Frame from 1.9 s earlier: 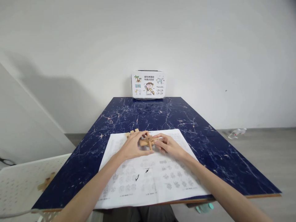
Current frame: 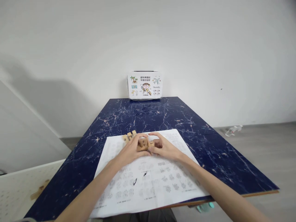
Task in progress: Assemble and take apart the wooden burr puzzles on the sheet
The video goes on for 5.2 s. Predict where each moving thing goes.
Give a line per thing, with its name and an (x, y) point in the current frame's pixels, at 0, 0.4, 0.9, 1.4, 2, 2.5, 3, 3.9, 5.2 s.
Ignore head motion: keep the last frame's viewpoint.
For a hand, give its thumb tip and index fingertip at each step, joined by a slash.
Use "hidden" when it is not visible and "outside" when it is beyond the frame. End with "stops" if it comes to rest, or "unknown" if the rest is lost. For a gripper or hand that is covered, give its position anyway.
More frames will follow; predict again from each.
wooden puzzle piece with closed slot: (145, 147) (146, 147) (143, 144) (144, 142) (144, 149) (143, 152) (142, 154) (144, 154) (155, 150)
notched brown wooden puzzle piece: (151, 146) (151, 146) (155, 140) (153, 147) (153, 143) stops
notched brown wooden puzzle piece: (143, 143) (144, 142) (141, 138) (140, 141) (141, 146) (141, 147) (140, 143) (143, 141) (158, 137)
left hand: (151, 154)/(147, 139) (149, 148)/(149, 143) (147, 143)/(147, 138) (143, 136)/(143, 141) (146, 142)/(146, 146) (146, 142)/(144, 146) (144, 138)/(141, 145) (147, 135)/(142, 143) (166, 132)/(161, 138)
right hand: (148, 149)/(148, 136) (149, 156)/(145, 136) (151, 147)/(152, 134) (147, 156)/(147, 142) (148, 152)/(148, 150) (149, 154)/(148, 154) (149, 156)/(147, 155) (153, 155)/(150, 158) (165, 154)/(158, 154)

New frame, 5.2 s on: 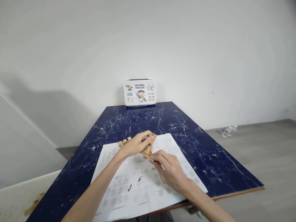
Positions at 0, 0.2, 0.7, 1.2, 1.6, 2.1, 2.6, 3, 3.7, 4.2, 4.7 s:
wooden puzzle piece with closed slot: (147, 156) (136, 174) (162, 160) (155, 151) (154, 151) (154, 151) (140, 165) (113, 160) (117, 154) stops
notched brown wooden puzzle piece: (148, 149) (148, 149) (148, 149) (148, 149) (148, 149) (149, 151) (134, 166) (106, 162) (110, 158) stops
notched brown wooden puzzle piece: (149, 144) (150, 137) (139, 149) (142, 150) hidden hidden hidden hidden (102, 163) stops
left hand: (157, 138)/(153, 144) (156, 130)/(152, 136) (144, 141)/(137, 149) (143, 145)/(144, 142) (156, 164)/(152, 139) (159, 162)/(155, 143) (143, 178)/(139, 154) (117, 165)/(110, 153) (122, 180)/(119, 167) (127, 186)/(128, 190) (125, 185)/(125, 192)
right hand: (157, 160)/(151, 160) (152, 172)/(143, 174) (168, 150)/(165, 152) (160, 150)/(158, 146) (172, 168)/(168, 167) (172, 168)/(169, 170) (172, 169)/(169, 172) (172, 169)/(169, 173) (172, 170)/(169, 174) stops

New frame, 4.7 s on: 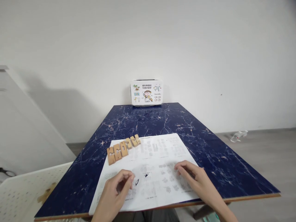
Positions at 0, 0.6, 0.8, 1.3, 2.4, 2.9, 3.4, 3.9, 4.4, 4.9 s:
wooden puzzle piece with closed slot: (124, 149) (124, 149) (124, 149) (124, 149) (124, 149) (124, 149) (124, 149) (125, 153) (136, 164) (147, 164)
notched brown wooden puzzle piece: (117, 152) (117, 152) (117, 152) (117, 152) (117, 152) (117, 152) (117, 152) (119, 154) (129, 165) (141, 166)
notched brown wooden puzzle piece: (111, 155) (111, 155) (111, 155) (111, 155) (111, 155) (111, 155) (111, 155) (112, 155) (122, 165) (134, 169)
left hand: (133, 177)/(132, 184) (132, 179)/(131, 185) (132, 178)/(131, 184) (131, 178)/(130, 184) (131, 177)/(130, 183) (128, 178)/(127, 180) (128, 165)/(124, 151) (129, 173)/(125, 156) (139, 191)/(137, 167) (134, 178)/(131, 156)
right hand: (179, 167)/(177, 172) (180, 168)/(177, 172) (180, 168)/(178, 172) (179, 168)/(177, 172) (180, 168)/(177, 172) (181, 168)/(178, 172) (181, 168)/(178, 172) (181, 167)/(178, 172) (180, 167)/(178, 172) (163, 171)/(159, 164)

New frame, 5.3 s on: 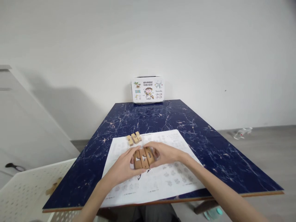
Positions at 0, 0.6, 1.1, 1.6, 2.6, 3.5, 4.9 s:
wooden puzzle piece with closed slot: (150, 157) (158, 149) (157, 144) (159, 137) (160, 142) (158, 140) (160, 138)
notched brown wooden puzzle piece: (144, 158) (155, 152) (153, 154) stops
notched brown wooden puzzle piece: (137, 160) (151, 150) (148, 151) (148, 148) (149, 147) (149, 146) (146, 144)
left hand: (146, 170)/(142, 148) (159, 159)/(157, 141) (155, 162)/(153, 140) (152, 159)/(150, 138) (153, 157)/(148, 136) (154, 155)/(148, 135) (151, 152)/(147, 136)
right hand: (151, 170)/(143, 149) (158, 141)/(156, 135) (158, 146)/(155, 137) (158, 146)/(158, 131) (160, 138)/(158, 139) (158, 139)/(159, 139) (163, 134)/(165, 136)

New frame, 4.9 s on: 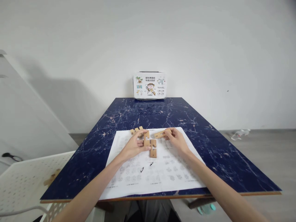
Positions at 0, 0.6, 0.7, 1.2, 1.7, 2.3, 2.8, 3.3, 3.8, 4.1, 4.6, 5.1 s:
wooden puzzle piece with closed slot: (161, 134) (158, 131) (159, 130) (159, 130) (157, 131) (153, 135) (149, 140) (147, 136) (142, 133) (142, 132) (143, 132) (145, 134)
notched brown wooden puzzle piece: (153, 149) (153, 149) (153, 149) (153, 149) (153, 149) (153, 149) (153, 149) (153, 149) (153, 149) (154, 146) (158, 136) (156, 135)
notched brown wooden puzzle piece: (147, 139) (147, 138) (148, 137) (152, 139) (152, 139) (149, 140) (150, 138) (148, 134) (145, 130) (144, 129) (145, 129) (148, 130)
left hand: (151, 148)/(148, 132) (151, 146)/(151, 133) (152, 145)/(152, 134) (152, 143)/(155, 142) (152, 144)/(155, 142) (150, 142)/(144, 142) (150, 143)/(144, 142) (149, 139)/(141, 140) (147, 136)/(139, 139) (146, 135)/(139, 138) (146, 136)/(143, 136) (149, 138)/(145, 132)
right hand: (165, 130)/(165, 132) (163, 132)/(162, 132) (162, 132)/(161, 130) (163, 132)/(159, 129) (160, 136)/(155, 129) (158, 142)/(151, 132) (154, 147)/(147, 136) (155, 144)/(154, 129) (150, 159)/(149, 139) (151, 156)/(152, 136) (155, 143)/(160, 127) (157, 139)/(156, 127)

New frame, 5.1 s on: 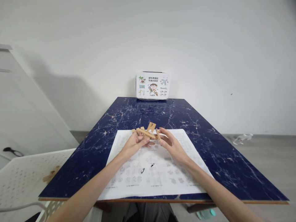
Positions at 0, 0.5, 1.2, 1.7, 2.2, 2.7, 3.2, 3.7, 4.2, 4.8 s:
wooden puzzle piece with closed slot: (147, 134) (148, 137) (149, 141) (151, 142) (155, 143) (162, 133) (180, 133) (183, 131) stops
notched brown wooden puzzle piece: (158, 136) (158, 137) (156, 144) (155, 144) (154, 144) (162, 134) (180, 133) (183, 131) stops
notched brown wooden puzzle piece: (150, 130) (150, 133) (153, 137) (152, 137) (156, 138) (164, 131) (179, 129) (182, 128) stops
set of pale wooden puzzle blocks: (138, 131) (138, 131) (138, 131) (138, 131) (138, 131) (138, 131) (138, 131) (138, 131) (142, 131) (150, 143)
left hand: (151, 139)/(147, 133) (153, 140)/(150, 137) (155, 144)/(151, 135) (156, 146)/(153, 142) (158, 148)/(152, 133) (156, 148)/(151, 133) (155, 147)/(154, 139) (149, 141)/(149, 138) (148, 138)/(142, 127) (155, 155)/(154, 137)
right hand: (159, 140)/(159, 128) (159, 141)/(157, 129) (155, 147)/(153, 132) (155, 146)/(151, 135) (154, 148)/(153, 134) (165, 135)/(161, 129) (177, 131)/(179, 129) (180, 125)/(182, 115) (164, 147)/(152, 138) (156, 157)/(152, 131)

